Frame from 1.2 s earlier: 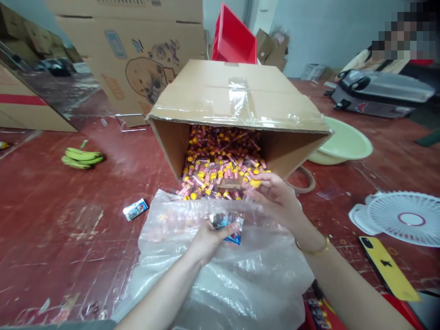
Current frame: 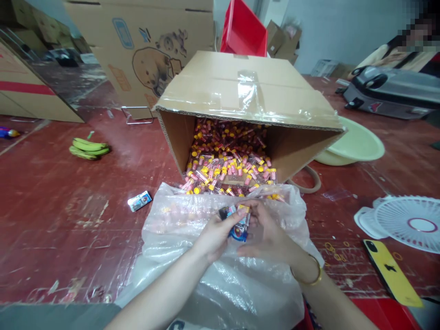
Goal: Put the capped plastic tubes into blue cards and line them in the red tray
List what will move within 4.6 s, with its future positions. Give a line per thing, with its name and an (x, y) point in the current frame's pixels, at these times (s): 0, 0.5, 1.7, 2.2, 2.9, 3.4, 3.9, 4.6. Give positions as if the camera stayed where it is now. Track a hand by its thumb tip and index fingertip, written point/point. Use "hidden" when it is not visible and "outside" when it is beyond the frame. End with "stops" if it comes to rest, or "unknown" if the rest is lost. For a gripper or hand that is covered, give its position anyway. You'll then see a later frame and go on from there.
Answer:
stack of blue cards: (230, 218) (230, 216) (250, 229) (247, 228) (232, 220) (228, 219) (228, 208) (234, 216)
yellow-capped plastic tube: (242, 218) (251, 220) hidden hidden hidden hidden hidden hidden
yellow-capped plastic tube: hidden hidden hidden hidden (255, 173) (252, 201) (246, 220) (254, 221)
left hand: (249, 211)/(250, 211) (253, 217)/(250, 217) (274, 234)/(256, 226) (264, 234)/(254, 226) (246, 226)/(244, 225) (249, 227)/(241, 224) (250, 207)/(252, 208) (259, 224)/(255, 219)
right hand: (237, 241)/(243, 208) (240, 238)/(252, 209) unknown

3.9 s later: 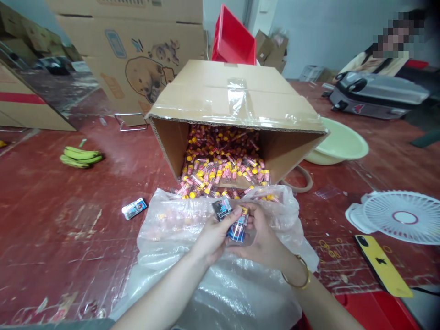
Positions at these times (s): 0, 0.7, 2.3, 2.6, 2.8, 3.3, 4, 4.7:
stack of blue cards: (223, 211) (229, 219) (235, 229) (225, 224) (226, 225) (228, 226) (228, 226) (233, 221)
yellow-capped plastic tube: hidden hidden hidden hidden (252, 177) (249, 197) (244, 211) (250, 223)
left hand: (244, 209)/(246, 210) (252, 225)/(250, 221) (253, 230)/(245, 227) (239, 223)/(235, 223) (241, 224)/(238, 222) (245, 229)/(239, 228) (246, 222)/(247, 220) (255, 222)/(252, 216)
right hand: (230, 252)/(239, 209) (237, 244)/(249, 216) (269, 197)/(267, 194) (235, 167)/(236, 163) (247, 178)/(250, 170) (255, 206)/(256, 195) (247, 205)/(248, 204) (240, 242)/(252, 213)

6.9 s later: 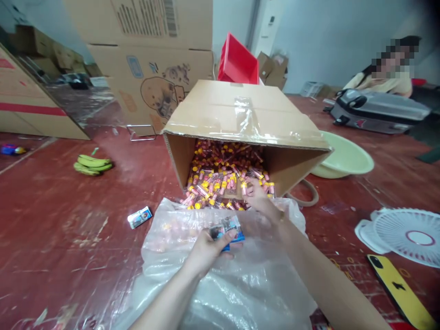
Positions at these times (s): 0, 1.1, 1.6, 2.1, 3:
stack of blue cards: (227, 233) (232, 240) (228, 242) (225, 244) (234, 240)
yellow-capped plastic tube: (244, 188) (263, 209) (269, 216) (276, 224) (250, 233)
left hand: (238, 231)/(238, 232) (248, 238)/(244, 249) unknown
right hand: (238, 194)/(242, 184) (256, 211)/(262, 206) unknown

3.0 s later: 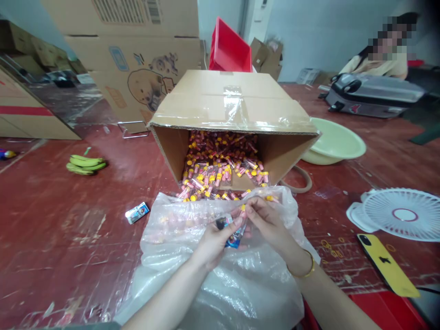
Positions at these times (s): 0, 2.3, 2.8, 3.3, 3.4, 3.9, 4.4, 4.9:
stack of blue cards: (227, 227) (243, 231) (242, 230) (241, 228) (244, 237) (251, 247) (251, 247) (249, 234)
yellow-capped plastic tube: hidden hidden hidden (281, 211) (288, 226) (293, 224) (268, 227) (268, 242)
left hand: (245, 219)/(246, 218) (260, 232)/(247, 231) unknown
right hand: (245, 212)/(248, 212) outside (239, 162)/(241, 159) (289, 208)/(294, 203) (301, 223)/(305, 221) (296, 229)/(302, 225) (273, 212)/(274, 215) (278, 233)/(277, 234)

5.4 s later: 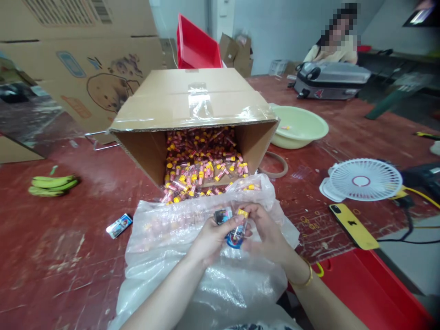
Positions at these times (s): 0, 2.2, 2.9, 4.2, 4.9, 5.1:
stack of blue cards: (223, 217) (227, 224) (206, 223) (214, 219) (230, 231) (227, 242)
yellow-capped plastic tube: hidden hidden (215, 175) (228, 214) (254, 218) (349, 256)
left hand: (246, 217)/(245, 216) (243, 224)/(232, 223) (218, 215)/(219, 218) (232, 213)/(234, 212) (243, 225)/(242, 222) (234, 232)/(236, 226)
right hand: (238, 245)/(242, 215) outside (211, 172)/(211, 170) (221, 234)/(226, 204) (266, 216)/(269, 213) (351, 246)/(356, 253)

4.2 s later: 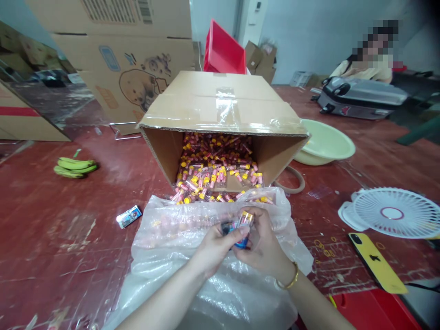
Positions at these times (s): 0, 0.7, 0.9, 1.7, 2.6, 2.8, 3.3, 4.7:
stack of blue cards: (230, 229) (244, 245) (238, 256) hidden (216, 228) (223, 229) (222, 228) (223, 222)
yellow-capped plastic tube: (243, 225) (272, 236) (376, 299) hidden hidden hidden hidden hidden
yellow-capped plastic tube: hidden hidden hidden hidden (240, 183) (250, 197) (242, 209) (244, 228)
left hand: (251, 227)/(251, 225) (260, 241)/(256, 237) (246, 246)/(248, 240) unknown
right hand: (234, 246)/(242, 215) (287, 237)/(289, 234) (379, 288)/(384, 297) outside (238, 184)/(242, 172) (250, 206)/(256, 192) (246, 218)/(247, 207) (236, 248)/(245, 217)

